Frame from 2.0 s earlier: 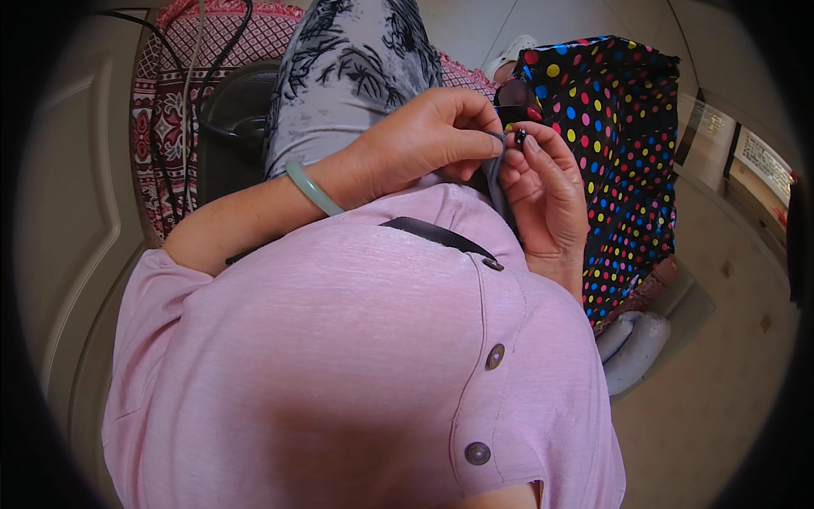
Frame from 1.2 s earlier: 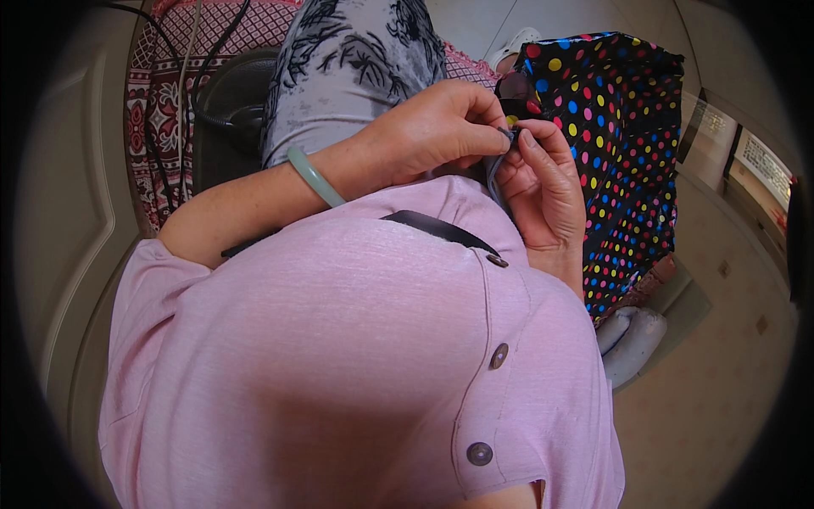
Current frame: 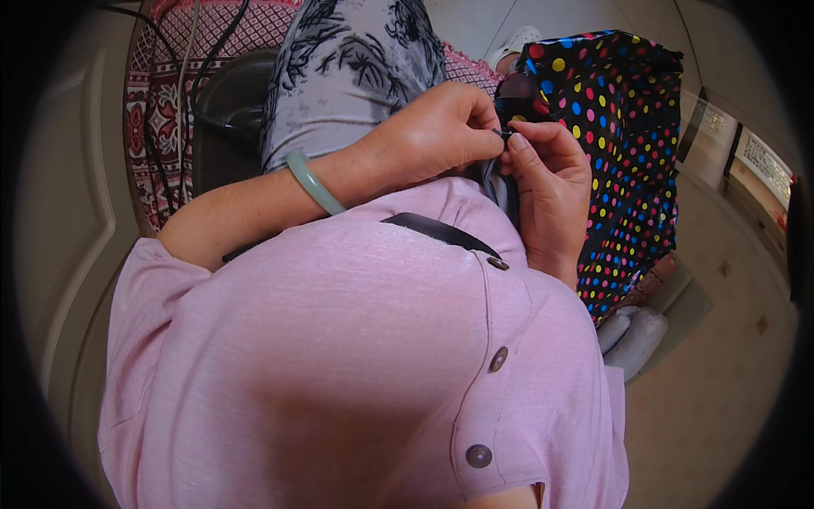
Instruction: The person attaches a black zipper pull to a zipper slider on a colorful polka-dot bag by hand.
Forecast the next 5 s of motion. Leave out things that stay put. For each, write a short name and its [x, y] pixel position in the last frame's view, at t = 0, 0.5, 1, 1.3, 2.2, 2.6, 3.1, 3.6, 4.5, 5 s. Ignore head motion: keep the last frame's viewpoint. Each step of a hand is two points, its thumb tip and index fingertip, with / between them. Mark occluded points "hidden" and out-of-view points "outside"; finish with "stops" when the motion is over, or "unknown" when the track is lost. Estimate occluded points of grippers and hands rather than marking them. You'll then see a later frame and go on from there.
black bag with colorful polka dots: [619, 154] [620, 155] [621, 154] [620, 152] [623, 148] [651, 199] [636, 254] [609, 256] [601, 250] [600, 249]
small black zipper pull: [506, 132] [506, 132] [503, 138] [509, 133] [519, 129] [572, 155] [590, 211] [565, 219] [553, 215] [552, 214]
left hand: [499, 146]/[489, 148] [499, 136]/[496, 139] [497, 142]/[490, 146] [502, 136]/[497, 139] [499, 136]/[494, 135] [539, 142]/[536, 137] [591, 206]/[580, 199] [563, 225]/[555, 218] [545, 217]/[540, 212] [543, 216]/[539, 209]
right hand: [517, 135]/[518, 125] [514, 138]/[515, 128] [508, 145]/[511, 136] [522, 136]/[520, 124] [531, 128]/[533, 118] [584, 162]/[584, 145] [596, 220]/[599, 209] [570, 225]/[573, 219] [559, 220]/[561, 215] [558, 218]/[558, 214]

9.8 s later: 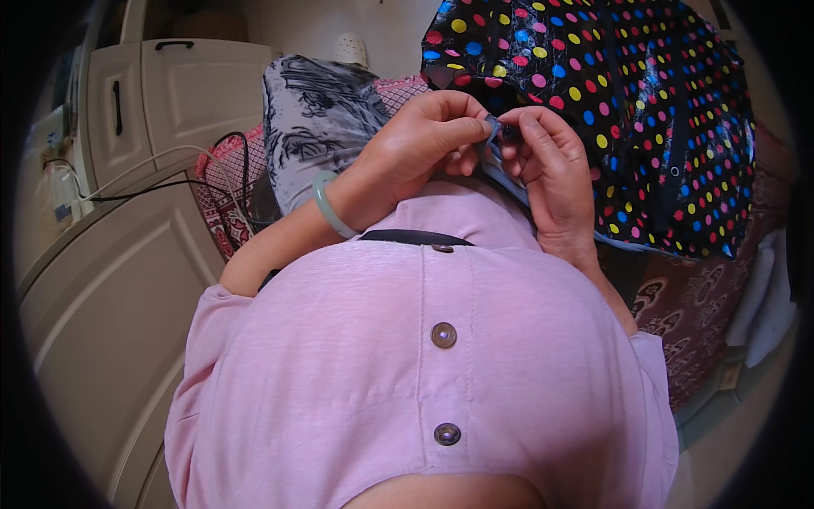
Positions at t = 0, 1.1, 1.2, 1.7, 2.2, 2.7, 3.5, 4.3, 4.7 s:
black bag with colorful polka dots: [613, 107] [608, 109] [607, 111] [609, 111] [610, 111] [624, 115] [628, 108] [624, 165] [613, 140]
small black zipper pull: [510, 130] [499, 139] [496, 139] [498, 146] [501, 147] [529, 152] hidden hidden [507, 166]
right hand: [519, 121]/[509, 118] [508, 132]/[503, 133] [504, 135]/[502, 135] [502, 145]/[500, 146] [511, 140]/[502, 135] [534, 148]/[528, 130] [712, 218]/[711, 198] [602, 328]/[598, 313] [522, 174]/[499, 134]

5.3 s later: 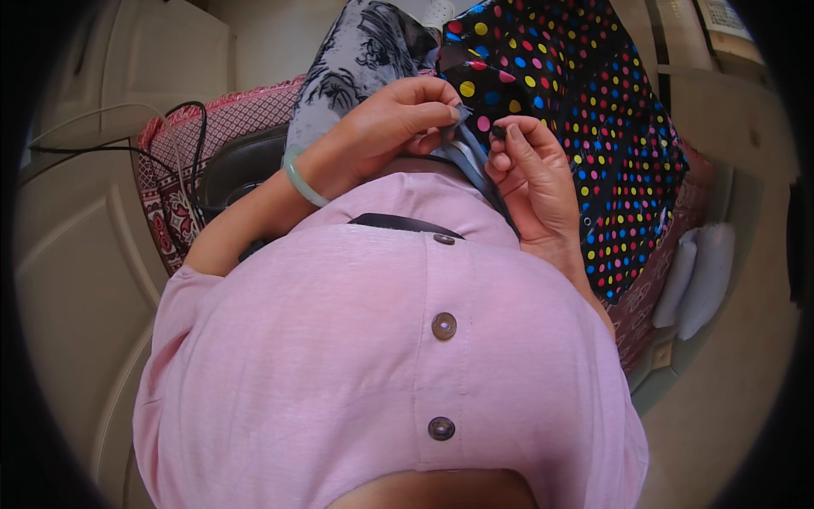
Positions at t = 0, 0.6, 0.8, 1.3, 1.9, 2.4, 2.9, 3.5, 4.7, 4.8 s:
small black zipper pull: [499, 132] [488, 131] [487, 134] [489, 133] [489, 131] [487, 126] [478, 130] [489, 129] stops
left hand: [459, 112]/[457, 113] [465, 116]/[462, 116] [466, 117]/[463, 117] [468, 117]/[466, 117] [471, 118]/[469, 118] [471, 119]/[470, 120] [475, 120]/[474, 122] [470, 116]/[470, 117] [479, 124]/[472, 129] [479, 126]/[472, 130]
right hand: [514, 129]/[504, 122] [501, 134]/[499, 126] [500, 135]/[500, 128] [497, 139]/[501, 127] [492, 136]/[491, 120] [499, 130]/[490, 121] [482, 133]/[479, 126] [495, 126]/[492, 120] [499, 123]/[496, 112] [498, 124]/[496, 113]

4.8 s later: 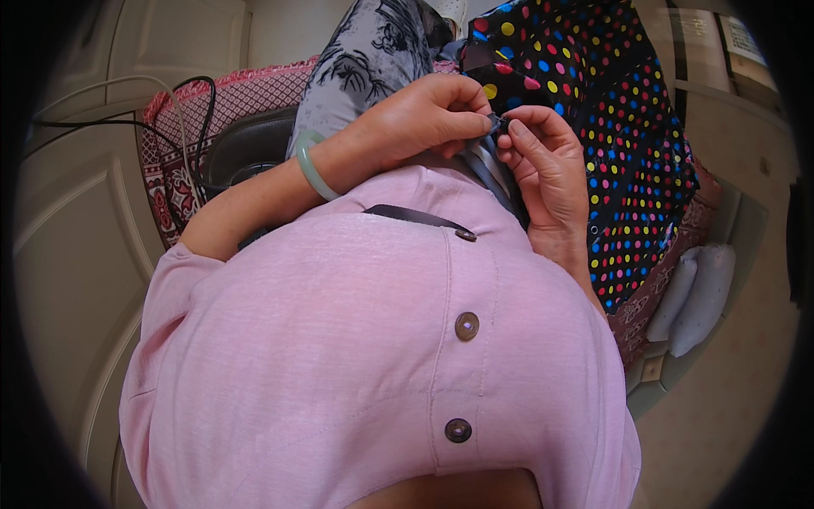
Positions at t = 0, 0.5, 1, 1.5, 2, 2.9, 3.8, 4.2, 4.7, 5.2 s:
right hand: [516, 123]/[514, 112] [506, 123]/[506, 116] [499, 117]/[500, 115] [508, 115]/[507, 110] [508, 116]/[509, 111] unknown

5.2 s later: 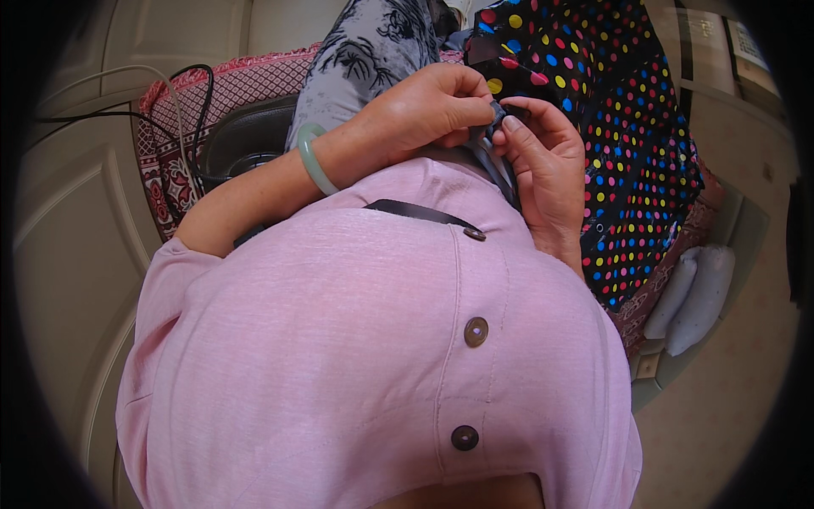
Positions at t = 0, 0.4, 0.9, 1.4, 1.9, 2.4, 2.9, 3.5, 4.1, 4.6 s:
small black zipper pull: [500, 117] [509, 111] [509, 112] [517, 113] [509, 115] [506, 116] [502, 119] [502, 119] [509, 120] [513, 116]
right hand: [508, 118]/[507, 100] [516, 116]/[512, 98] [519, 115]/[519, 104] [528, 115]/[527, 104] [519, 115]/[519, 103] [517, 116]/[518, 105] [512, 119]/[513, 110] [510, 121]/[512, 114] [518, 123]/[519, 115] [525, 120]/[525, 110]

